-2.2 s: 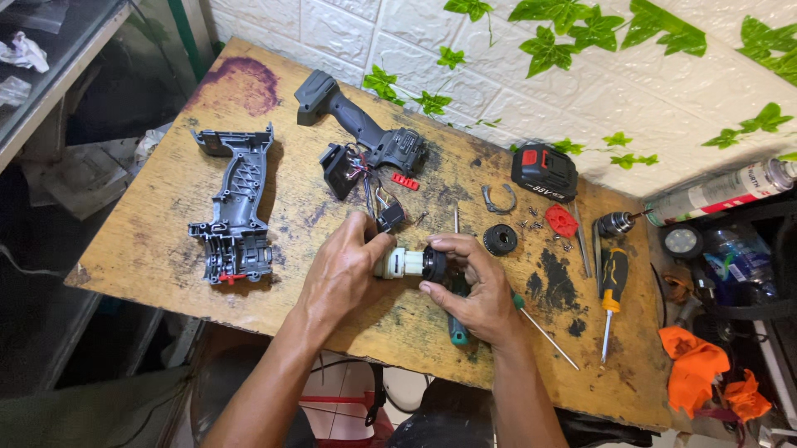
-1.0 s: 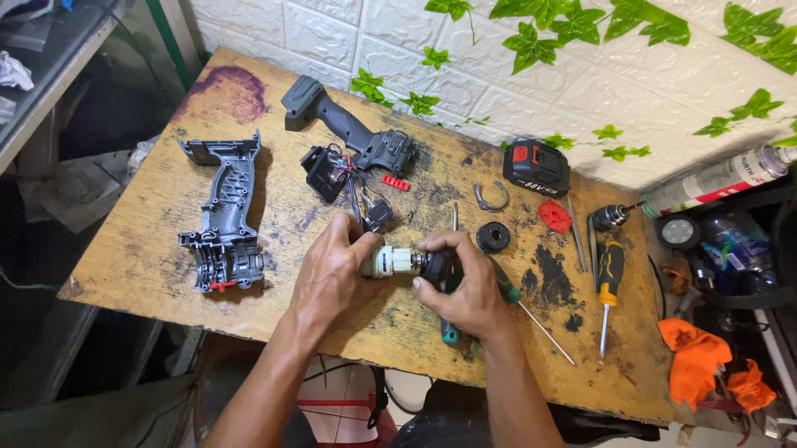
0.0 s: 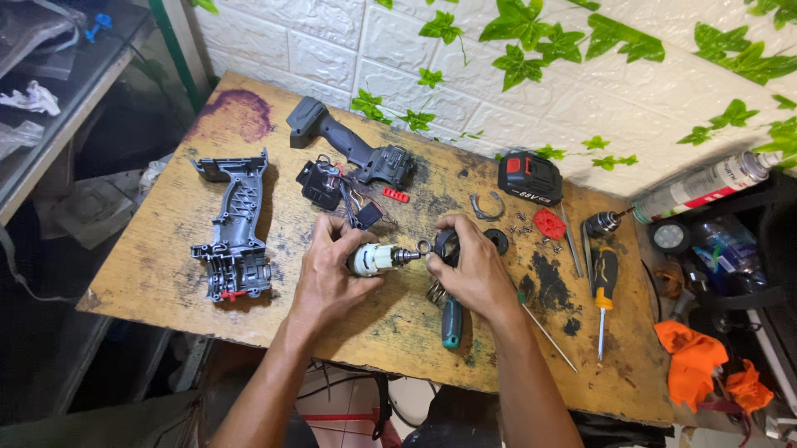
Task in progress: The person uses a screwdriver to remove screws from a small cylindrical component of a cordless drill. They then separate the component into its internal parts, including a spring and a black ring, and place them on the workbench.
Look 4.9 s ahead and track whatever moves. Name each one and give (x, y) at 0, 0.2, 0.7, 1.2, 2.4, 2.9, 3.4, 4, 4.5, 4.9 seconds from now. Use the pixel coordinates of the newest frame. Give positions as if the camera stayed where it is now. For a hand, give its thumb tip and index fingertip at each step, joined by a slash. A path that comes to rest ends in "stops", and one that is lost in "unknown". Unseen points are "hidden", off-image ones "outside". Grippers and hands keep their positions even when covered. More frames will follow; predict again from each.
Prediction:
black clutch ring: (446, 245) (449, 241) (441, 231) (443, 230) (443, 230) (446, 231) (445, 219) (448, 229) (444, 222) (429, 237)
metal coil spring: (436, 294) (436, 294) (436, 294) hidden (464, 279) hidden hidden hidden hidden hidden
right hand: (432, 261)/(439, 228) (436, 248)/(442, 222) (437, 246)/(449, 232) (409, 326)/(424, 284) (446, 295)/(461, 278) (440, 247)/(450, 208) (436, 236)/(451, 202) (437, 239)/(457, 211) (432, 243)/(455, 209) (441, 262)/(452, 250)

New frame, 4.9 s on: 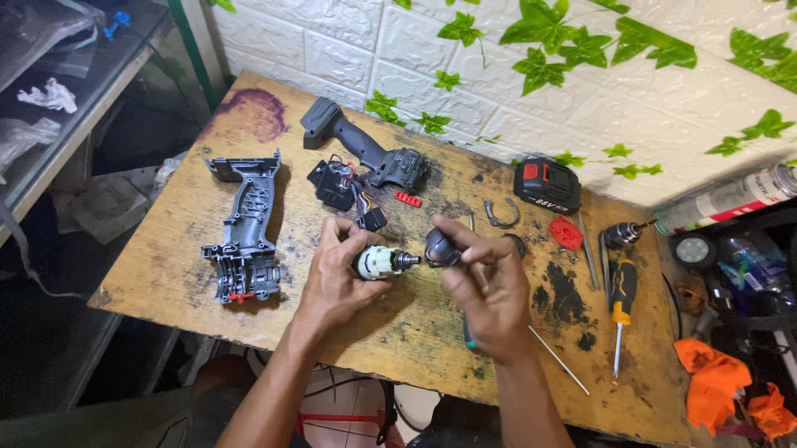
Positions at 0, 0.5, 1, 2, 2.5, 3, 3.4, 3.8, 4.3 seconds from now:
white drill gearbox and motor assembly: (379, 261) (371, 264) (368, 264) (390, 266) stops
black clutch ring: (441, 246) (385, 272) (369, 267) (392, 267) stops
right hand: (453, 272)/(465, 261) (376, 297)/(394, 256) (367, 289)/(367, 247) (391, 290)/(396, 244) stops

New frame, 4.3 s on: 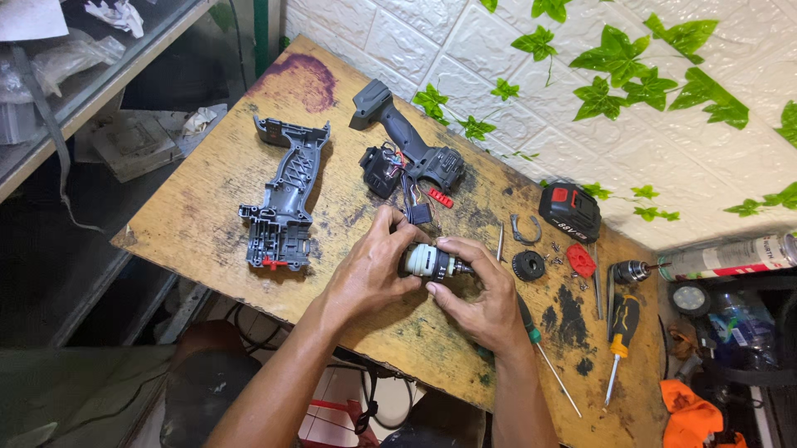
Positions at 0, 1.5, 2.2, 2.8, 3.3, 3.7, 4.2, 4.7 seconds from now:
white drill gearbox and motor assembly: (427, 261) (432, 259) (430, 259) (424, 263) (418, 264) (418, 263) (412, 265) (411, 268)
black clutch ring: (441, 264) (440, 258) (436, 258) (427, 263) (415, 264) stops
left hand: (415, 283)/(425, 243) (425, 281)/(425, 244) (425, 284)/(426, 244) (421, 281)/(429, 241) (429, 294)/(419, 252) (430, 303)/(416, 255) (427, 298)/(420, 252) (428, 289)/(419, 259)
right hand: (428, 284)/(441, 243) (439, 283)/(448, 230) (437, 284)/(445, 234) (427, 290)/(438, 230) (411, 291)/(425, 236) (408, 290)/(425, 236) (397, 287)/(427, 236) (398, 293)/(419, 240)

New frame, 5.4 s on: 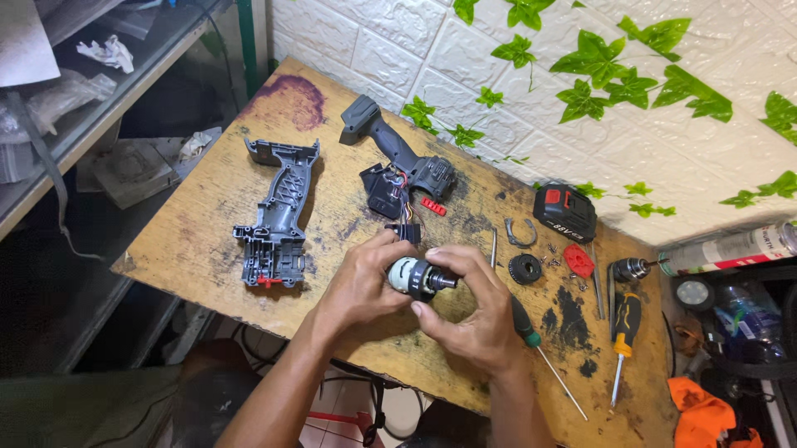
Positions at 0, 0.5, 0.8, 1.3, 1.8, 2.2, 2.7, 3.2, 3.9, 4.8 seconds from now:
black clutch ring: (422, 280) (502, 283) (511, 286) (529, 294) (534, 300) (540, 305) (535, 303) (533, 305) (513, 305) (526, 312)
right hand: (419, 303)/(429, 256) (502, 307)/(519, 264) (512, 312)/(530, 268) (536, 323)/(549, 272) (547, 329)/(550, 274) (556, 331)/(552, 275) (530, 333)/(561, 290) (529, 332)/(562, 292) (498, 328)/(543, 279) (505, 328)/(563, 313)

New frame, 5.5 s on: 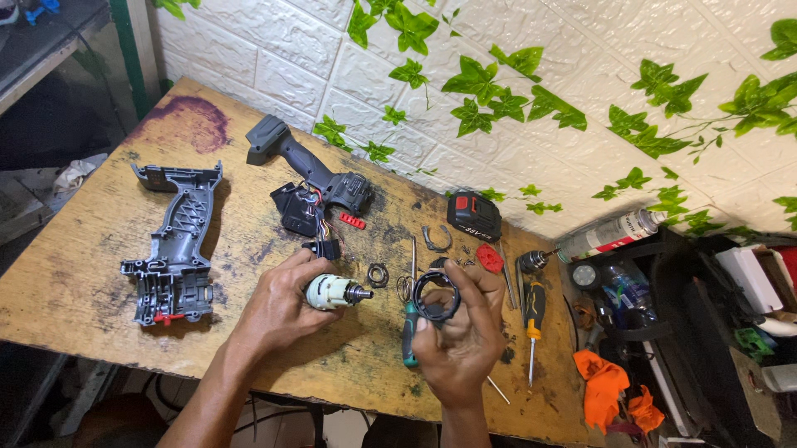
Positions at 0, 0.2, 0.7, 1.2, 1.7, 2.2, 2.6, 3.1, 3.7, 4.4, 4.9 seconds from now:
white drill gearbox and motor assembly: (330, 292) (330, 293) (331, 293) (331, 292) (331, 292) (333, 292) (333, 294) (333, 293) (352, 296) (344, 298) (344, 299)
black clutch ring: (436, 296) (427, 287) (426, 288) (440, 279) (425, 282) (413, 288) (409, 268) (387, 288) (376, 287) (361, 302) (354, 301)
teal and black handled screwdriver: (408, 329) (408, 329) (408, 329) (408, 329) (408, 329) (408, 329) (408, 329) (408, 329) (408, 329) (425, 338) (424, 337)
left hand: (336, 307)/(332, 291) (337, 306)/(332, 290) (337, 306)/(330, 291) (338, 306)/(334, 292) (337, 305)/(333, 289) (339, 303)/(337, 290) (336, 307)/(332, 290) (337, 306)/(338, 288) (351, 308)/(341, 275) (323, 295)/(319, 280) (323, 292)/(320, 283)
right hand: (430, 317)/(449, 267) (415, 308)/(446, 271) (415, 307)/(440, 271) (465, 281)/(434, 281) (445, 280)/(432, 272) (425, 286)/(414, 272) (422, 285)/(424, 271) (389, 311)/(399, 268) (378, 310)/(391, 264) (346, 328)/(365, 284) (344, 325)/(359, 281)

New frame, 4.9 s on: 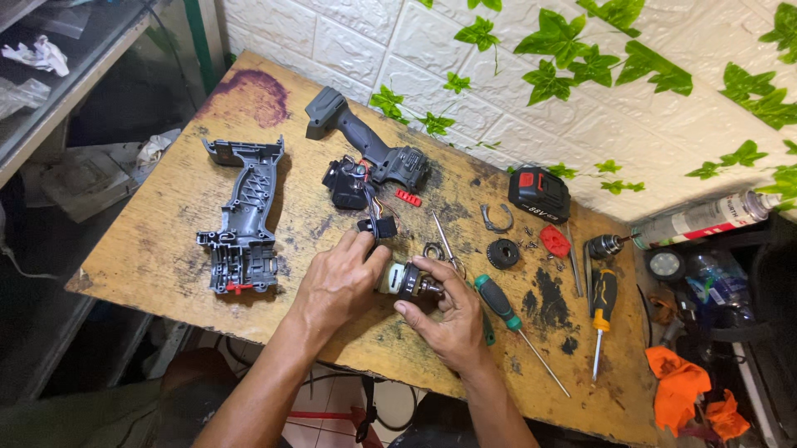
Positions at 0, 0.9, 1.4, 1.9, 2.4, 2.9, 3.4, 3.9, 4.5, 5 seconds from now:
white drill gearbox and motor assembly: (398, 279) (401, 280) (401, 281) (401, 281) (401, 282) (400, 274) (403, 268) (402, 270) (403, 271) (413, 268)
black clutch ring: (410, 281) (406, 280) (404, 282) (403, 282) (400, 284) (407, 274) (421, 263) (420, 266) (418, 269) (440, 261)
left hand: (378, 270)/(375, 261) (382, 268)/(376, 263) (400, 298)/(377, 268) (382, 269)/(377, 266) (383, 269)/(377, 266) (398, 295)/(388, 253) (397, 292)/(398, 249) (396, 295)/(402, 256) (396, 298)/(406, 257) (395, 293)/(408, 251)
right hand: (400, 305)/(415, 262) (397, 305)/(409, 261) (396, 305)/(407, 259) (394, 305)/(406, 261) (394, 306)/(403, 262) (404, 297)/(409, 252) (429, 277)/(426, 245) (420, 282)/(423, 249) (413, 287)/(421, 253) (439, 277)/(438, 247)

